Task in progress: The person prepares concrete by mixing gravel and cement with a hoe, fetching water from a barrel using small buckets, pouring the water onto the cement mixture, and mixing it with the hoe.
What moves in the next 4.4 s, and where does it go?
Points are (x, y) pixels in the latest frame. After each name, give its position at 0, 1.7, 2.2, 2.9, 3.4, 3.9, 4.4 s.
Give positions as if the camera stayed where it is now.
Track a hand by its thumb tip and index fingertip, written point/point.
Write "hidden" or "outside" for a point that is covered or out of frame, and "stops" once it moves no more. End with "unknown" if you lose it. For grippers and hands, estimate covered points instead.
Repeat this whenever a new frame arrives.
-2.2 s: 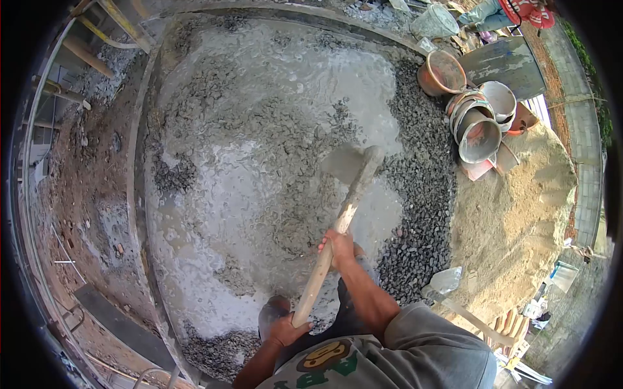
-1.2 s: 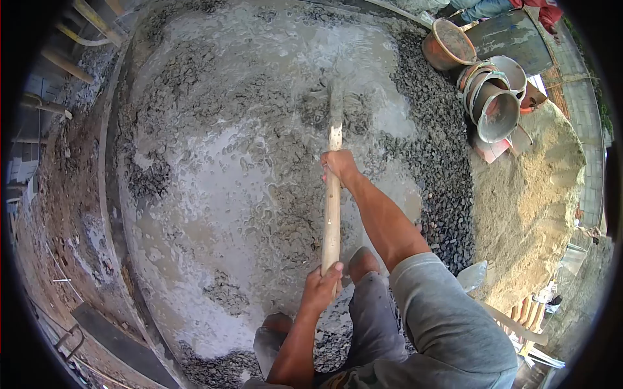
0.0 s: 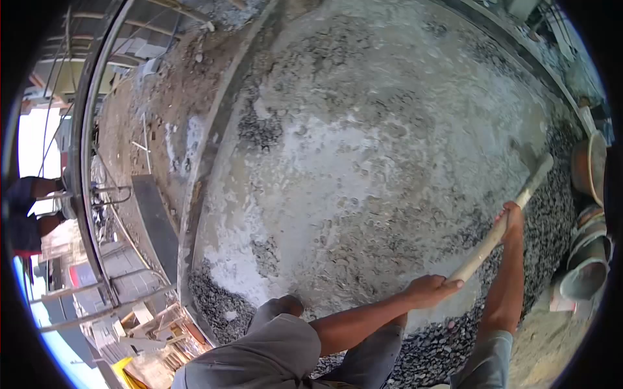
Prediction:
wooden-handled hoe: (502, 224) hidden (212, 318) (160, 315) (155, 319) (155, 316) (159, 311)

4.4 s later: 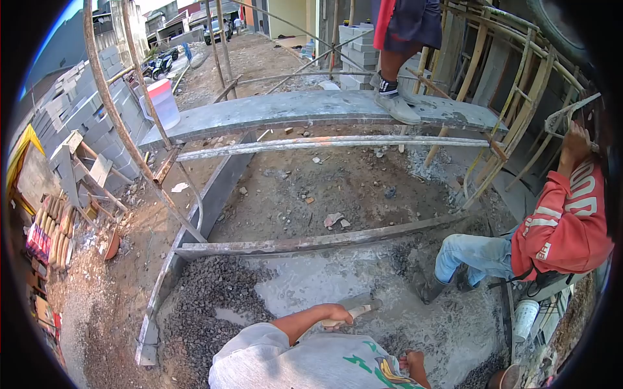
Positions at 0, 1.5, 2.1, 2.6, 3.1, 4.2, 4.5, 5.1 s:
wooden-handled hoe: (356, 311) (353, 311) (358, 313) (373, 312) stops
right hand: (406, 352)/(405, 355) (419, 351)/(416, 351) (442, 388)/(436, 388) outside (425, 386)/(419, 388) outside stops

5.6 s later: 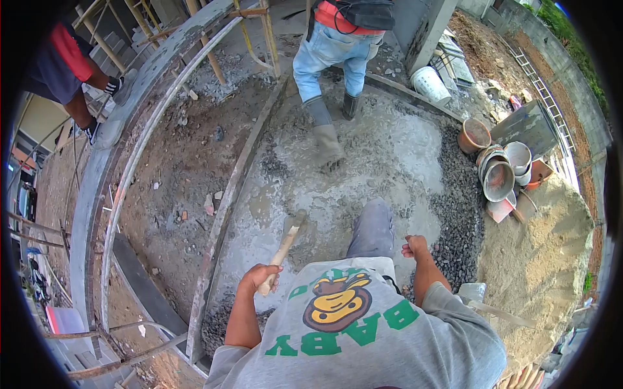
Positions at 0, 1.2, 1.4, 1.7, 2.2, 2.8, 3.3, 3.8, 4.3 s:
wooden-handled hoe: (284, 246) (325, 208) (341, 191) (366, 166) (390, 105) (366, 165) (356, 190) (318, 111) (333, 169)
left hand: (281, 269)/(278, 277) (323, 240)/(312, 249) (337, 218)/(322, 228) (374, 178)/(361, 179) (393, 154)/(390, 158) (373, 192)/(374, 202) (359, 238)/(356, 247) (336, 149)/(337, 157) (354, 200)/(358, 211)
right hand: (406, 238)/(406, 240) (407, 253)/(404, 257) (408, 224)/(410, 226) (357, 166)/(351, 176) (386, 93)/(385, 97) (360, 164)/(360, 166) (350, 190)/(351, 193) (311, 107)/(312, 109) (327, 166)/(328, 168)

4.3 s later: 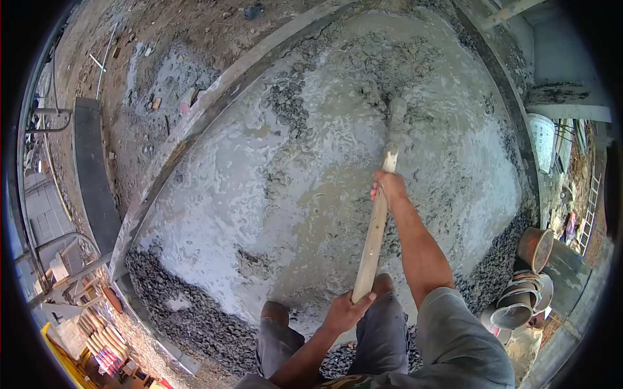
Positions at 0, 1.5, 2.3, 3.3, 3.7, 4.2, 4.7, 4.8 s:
wooden-handled hoe: (383, 194) (370, 261) (333, 115) (382, 250) (308, 106) (271, 165) (281, 209) (293, 226)
left hand: (372, 294)/(365, 304) (357, 368)/(351, 368) (337, 185)/(346, 206) (370, 363)/(365, 362) (296, 230)/(293, 231) (282, 247)/(290, 261) (312, 313)/(319, 320) (328, 336)/(328, 342)
right hand: (376, 172)/(375, 176) (359, 248)/(359, 251) (325, 104)/(326, 104) (373, 234)/(374, 237) (309, 84)/(310, 89) (267, 146)/(269, 147) (273, 193)/(275, 195) (283, 215)/(285, 218)

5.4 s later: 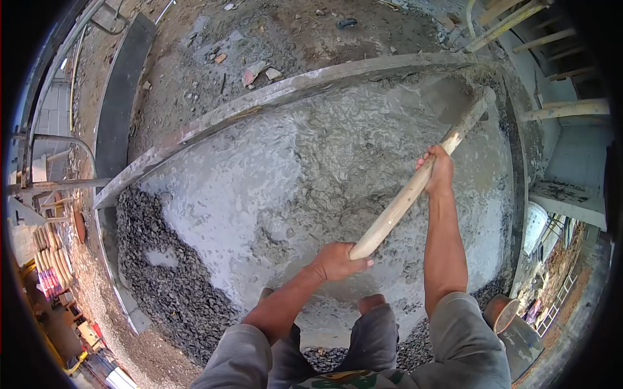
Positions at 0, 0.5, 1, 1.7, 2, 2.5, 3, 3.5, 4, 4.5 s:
wooden-handled hoe: (425, 173) (296, 175) (289, 193) (305, 231) (348, 285) (310, 169) (234, 205) (249, 217) (294, 275) (210, 210)
left hand: (366, 267)/(354, 260) (274, 251)/(272, 262) (283, 272)/(288, 286) (317, 333)/(315, 340) outside/(311, 382) (256, 255)/(250, 249) (229, 282)/(228, 285) (261, 304)/(258, 306) (261, 372)/(259, 364) (197, 283)/(197, 284)
right hand: (427, 148)/(425, 152) (296, 157)/(298, 160) (286, 178)/(287, 180) (296, 217)/(298, 219) (343, 264)/(343, 267) (328, 146)/(328, 149) (236, 188)/(238, 191) (246, 202)/(248, 205) (286, 259)/(287, 261) (215, 190)/(217, 193)

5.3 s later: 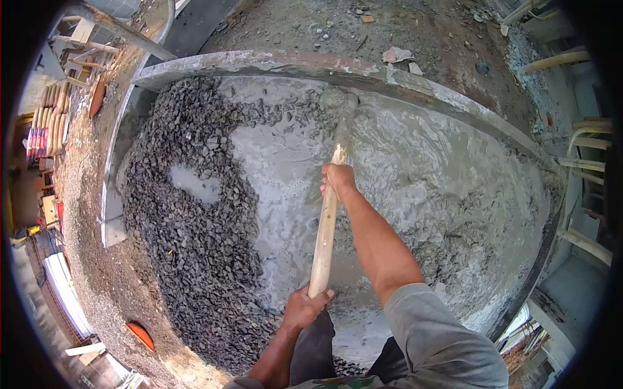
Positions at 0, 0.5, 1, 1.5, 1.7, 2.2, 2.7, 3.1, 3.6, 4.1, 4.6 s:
wooden-handled hoe: (331, 190) (337, 198) (378, 264) (464, 319) (500, 315) (428, 306) (510, 324) (493, 348) (507, 360) (526, 346) (539, 335)
left hand: (331, 293)/(325, 296) (345, 307)/(341, 306) (367, 377)/(343, 372) outside (407, 385)/(391, 368) outside/(302, 372) (416, 384)/(393, 365) (297, 310)/(280, 318) (448, 312)/(422, 317) (538, 241)/(525, 248) (575, 238)/(570, 235)
right hand: (324, 170)/(326, 173) (325, 183)/(326, 185) (365, 234)/(363, 238) (467, 297)/(464, 300) (512, 295)/(508, 296) (427, 281)/(422, 284) (528, 304)/(524, 304) (487, 359)/(481, 356) (501, 366)/(497, 365) (520, 359)/(515, 359) (536, 350)/(529, 350)

